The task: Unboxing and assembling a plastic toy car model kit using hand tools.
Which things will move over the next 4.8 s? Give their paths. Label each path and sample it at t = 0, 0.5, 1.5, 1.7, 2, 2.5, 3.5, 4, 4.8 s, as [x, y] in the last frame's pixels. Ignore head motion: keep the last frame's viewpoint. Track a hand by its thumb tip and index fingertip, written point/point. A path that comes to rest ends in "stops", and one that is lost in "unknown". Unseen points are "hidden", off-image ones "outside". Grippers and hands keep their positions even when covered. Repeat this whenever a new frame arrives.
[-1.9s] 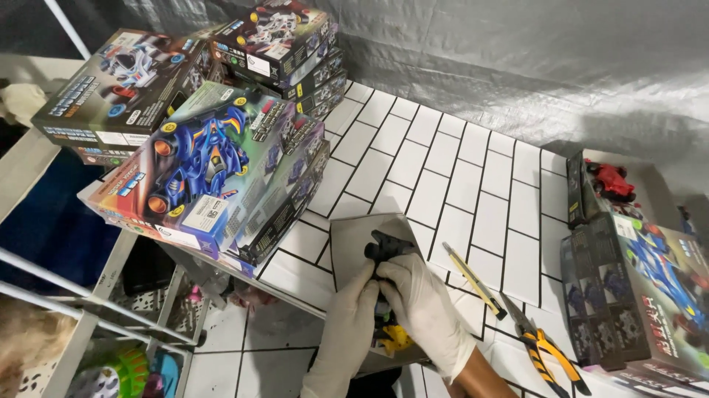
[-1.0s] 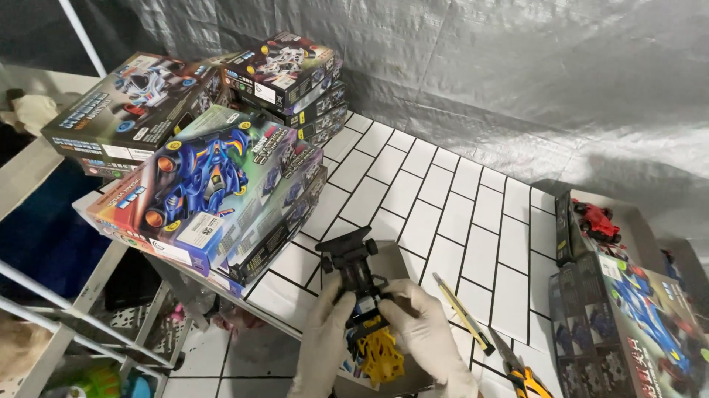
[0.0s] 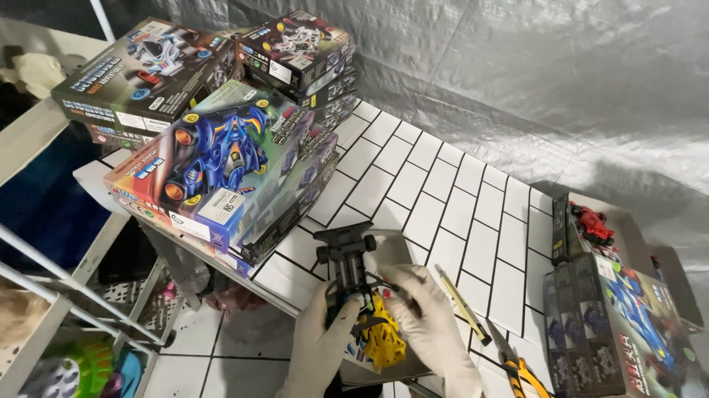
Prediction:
black toy car chassis: [350, 272] [358, 278] [367, 287] [368, 292] [372, 292] [380, 282] [382, 282] [371, 281] [371, 281]
black wheel on metal axle: [390, 286] [393, 286] [394, 314] [395, 312] [398, 309] [405, 306] [433, 325] [414, 313] [401, 323]
left hand: [354, 299]/[349, 287] [362, 301]/[362, 292] [365, 317]/[359, 312] [367, 320]/[363, 310] [369, 319]/[364, 297] [378, 311]/[368, 294] [373, 303]/[385, 290] [402, 315]/[403, 311] [392, 326]/[391, 322]
right hand: [386, 301]/[381, 282] [391, 307]/[388, 304] [377, 322]/[377, 314] [377, 325]/[374, 314] [376, 322]/[375, 311] [393, 315]/[387, 299] [436, 327]/[413, 308] [401, 319]/[402, 293] [400, 327]/[406, 328]

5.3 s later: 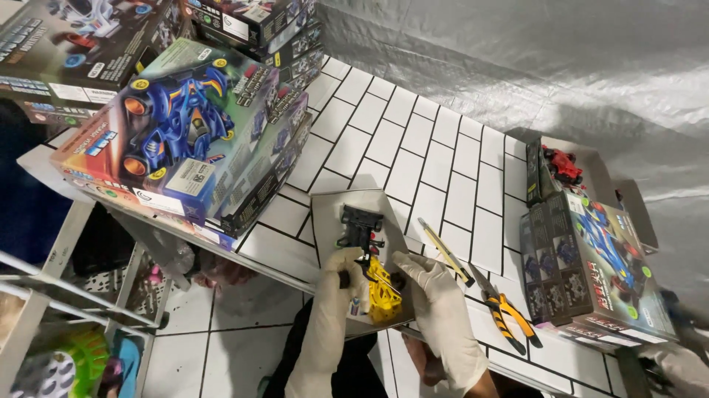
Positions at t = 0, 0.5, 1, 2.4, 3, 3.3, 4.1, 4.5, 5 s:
black toy car chassis: [358, 238] [358, 238] [358, 238] [380, 240] [332, 254] [332, 264] [349, 242] [354, 224] [362, 224]
black wheel on metal axle: [387, 277] [384, 283] [402, 291] hidden hidden hidden hidden hidden hidden
left hand: [340, 270]/[365, 257] [366, 287]/[376, 259] [401, 301]/[395, 293] [328, 261]/[340, 249] [334, 267]/[342, 268] [338, 273]/[326, 301] [350, 250]/[347, 253] [364, 234]/[353, 256] [364, 234]/[347, 255]
right hand: [403, 269]/[399, 254] [385, 286]/[378, 270] [398, 297]/[406, 292] [394, 269]/[393, 272] [363, 298]/[378, 258] [349, 288]/[366, 252] [407, 289]/[411, 278] [403, 287]/[404, 272] [415, 281]/[408, 257]

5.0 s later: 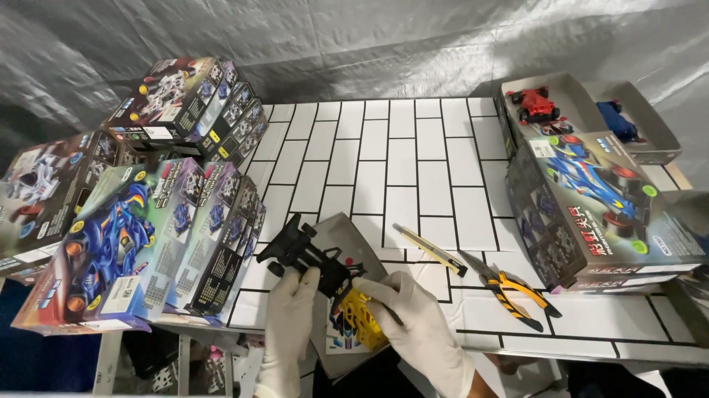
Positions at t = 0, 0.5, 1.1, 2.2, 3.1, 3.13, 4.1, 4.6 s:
black toy car chassis: [314, 262] [345, 272] [337, 249] [336, 267] [310, 281] stops
orange and black pliers: [500, 283] [500, 283] [500, 283] [500, 283] [510, 270] [507, 268] [385, 311] [382, 324]
small silver motor: hidden hidden hidden [332, 298] [331, 292] [332, 293] [334, 298] [341, 318]
left hand: [318, 271]/[303, 299] [343, 277]/[341, 298] [341, 263]/[334, 238] [337, 297]/[345, 281] [326, 300]/[331, 281] [327, 300]/[333, 282] [331, 308]/[334, 290] [328, 310]/[350, 310]
right hand: [375, 301]/[358, 281] [358, 295]/[352, 284] [388, 306]/[380, 294] [351, 305]/[335, 270] [516, 288]/[515, 275] [517, 287]/[513, 274] [398, 328]/[403, 321] [395, 341]/[404, 334]

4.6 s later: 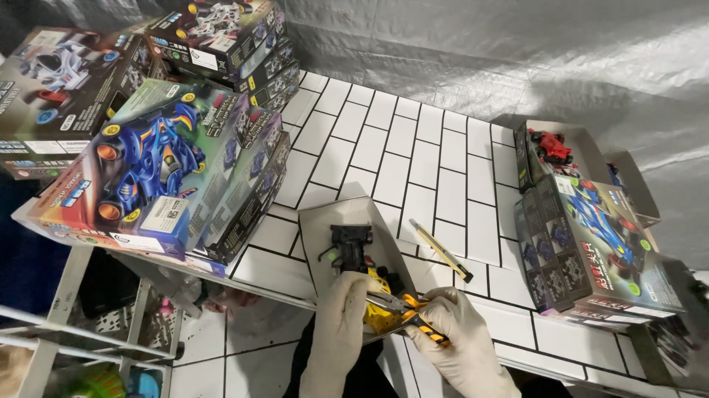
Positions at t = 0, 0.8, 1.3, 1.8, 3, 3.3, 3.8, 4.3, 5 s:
black toy car chassis: [352, 250] [352, 250] [352, 250] [349, 259] [345, 310] [318, 310] [352, 273] [329, 300] [320, 266]
orange and black pliers: [408, 308] [457, 301] [463, 278] [442, 291] stops
black wheel on metal axle: hidden hidden hidden hidden hidden [442, 238] hidden hidden [359, 282]
left hand: [360, 284]/[376, 289] [359, 296]/[359, 301] [358, 298]/[345, 286] [351, 293]/[347, 294] [339, 283]/[347, 283] [309, 280]/[316, 278] [300, 271]/[309, 264] [314, 271]/[331, 261] [346, 290]/[348, 289]
right hand: [409, 328]/[420, 322] [440, 319]/[451, 321] [459, 296]/[457, 299] [362, 282]/[364, 270] [364, 274]/[361, 271] [433, 243]/[425, 239] [366, 245]/[369, 257] [376, 263]/[354, 247] [352, 290]/[354, 275]

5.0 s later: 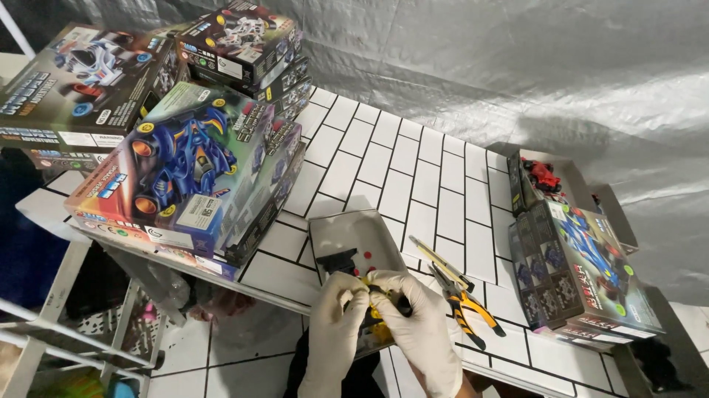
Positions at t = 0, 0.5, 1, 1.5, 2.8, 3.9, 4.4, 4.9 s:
black wheel on metal axle: [377, 290] [380, 294] [386, 284] [386, 285] [383, 288] hidden [386, 309] [395, 308]
left hand: [363, 297]/[365, 296] [372, 300]/[370, 296] [384, 303]/[383, 299] [387, 304]/[384, 302] [379, 310]/[381, 306] [353, 306]/[362, 276] [381, 319]/[376, 317] [390, 315]/[384, 310]
right hand: [370, 296]/[372, 283] [379, 299]/[380, 288] [392, 301]/[397, 294] [393, 297]/[394, 290] [375, 300]/[372, 285] [403, 289]/[397, 273] [387, 315]/[382, 305] [394, 312]/[396, 301]

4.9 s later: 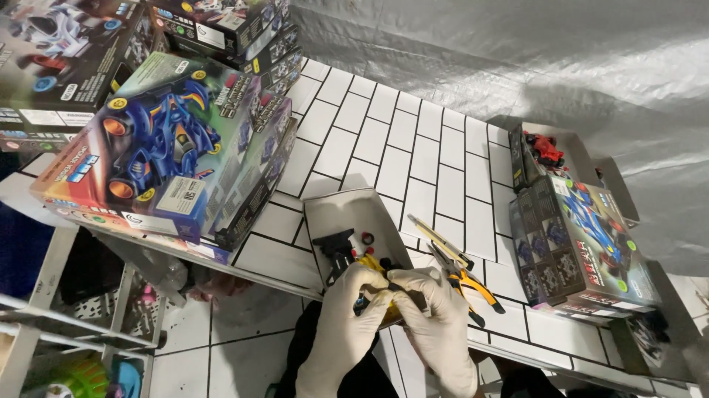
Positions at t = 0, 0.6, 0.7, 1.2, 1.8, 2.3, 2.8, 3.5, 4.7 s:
black toy car chassis: [338, 255] [338, 255] [338, 255] [338, 255] [340, 268] [344, 265] [345, 270] [345, 274] [360, 273]
black wheel on metal axle: [392, 287] [402, 281] [403, 281] [405, 275] hidden hidden hidden hidden hidden
left hand: [387, 294]/[381, 289] [396, 294]/[393, 286] [397, 294]/[393, 288] [398, 290]/[390, 284] [318, 269]/[325, 261] [333, 271]/[333, 238] [350, 283]/[343, 241] [359, 279]/[357, 242] [356, 277]/[355, 248]
right hand: [392, 292]/[393, 280] [405, 286]/[412, 279] [406, 285]/[414, 281] [414, 281]/[406, 266] [358, 282]/[363, 261] [360, 291]/[369, 279] [355, 262]/[354, 241] [360, 263]/[344, 242] [376, 257]/[377, 256]

